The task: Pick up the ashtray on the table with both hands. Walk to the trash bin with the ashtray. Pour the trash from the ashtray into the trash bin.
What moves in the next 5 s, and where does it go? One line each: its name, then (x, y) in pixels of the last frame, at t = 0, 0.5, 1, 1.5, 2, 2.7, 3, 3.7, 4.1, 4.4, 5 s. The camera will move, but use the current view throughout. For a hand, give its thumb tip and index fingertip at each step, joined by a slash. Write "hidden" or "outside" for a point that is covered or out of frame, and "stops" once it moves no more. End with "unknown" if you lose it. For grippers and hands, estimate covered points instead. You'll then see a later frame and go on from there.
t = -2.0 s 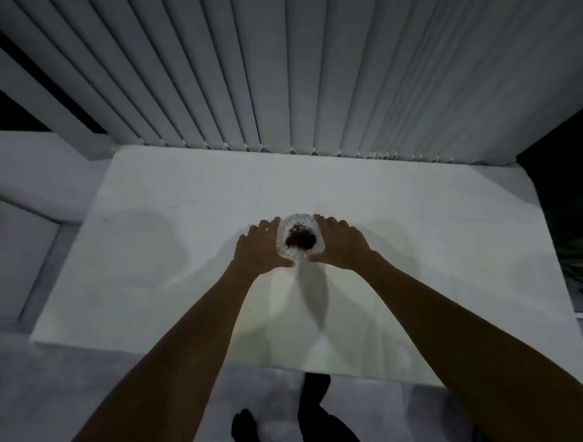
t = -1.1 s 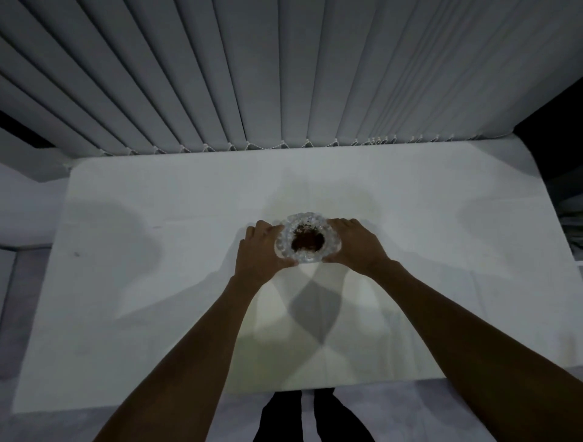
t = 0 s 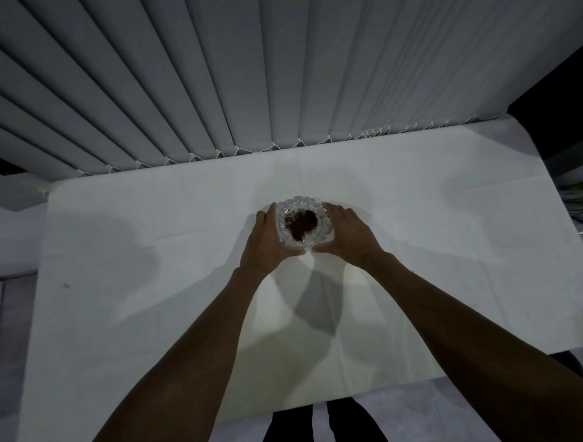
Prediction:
clear glass ashtray: (303, 221) (315, 217) (401, 208) outside outside outside outside outside (565, 399) (557, 396) (563, 387)
left hand: (306, 256)/(281, 209) (319, 253)/(300, 209) (401, 253)/(386, 182) outside outside outside outside outside (544, 401)/(568, 378) (535, 396)/(555, 371) (574, 386)/(545, 370)
right hand: (312, 252)/(323, 208) (321, 247)/(335, 203) (400, 249)/(429, 193) outside outside outside outside outside (553, 412)/outside (547, 409)/(580, 406) outside/(565, 403)

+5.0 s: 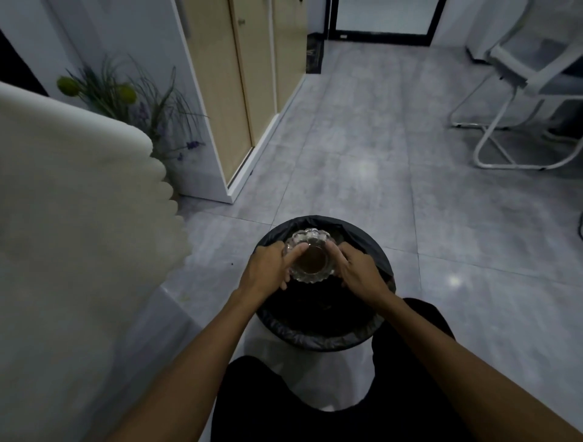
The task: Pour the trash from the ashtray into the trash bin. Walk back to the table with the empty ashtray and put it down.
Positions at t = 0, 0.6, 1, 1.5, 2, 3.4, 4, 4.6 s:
clear glass ashtray: (310, 255) (304, 269) (297, 273) (293, 296) (293, 285) (302, 290) (316, 271) (323, 254)
left hand: (306, 242)/(288, 262) (295, 253)/(275, 275) (299, 256)/(273, 282) (268, 249)/(259, 248) (265, 251)/(260, 252) (281, 260)/(271, 238) (320, 268)/(307, 260) (301, 231)/(313, 253)
right hand: (328, 242)/(335, 266) (310, 257)/(322, 242) (288, 303)/(313, 242) (306, 320)/(290, 259) (303, 313)/(293, 255) (310, 320)/(304, 261) (326, 241)/(320, 284) (342, 229)/(342, 269)

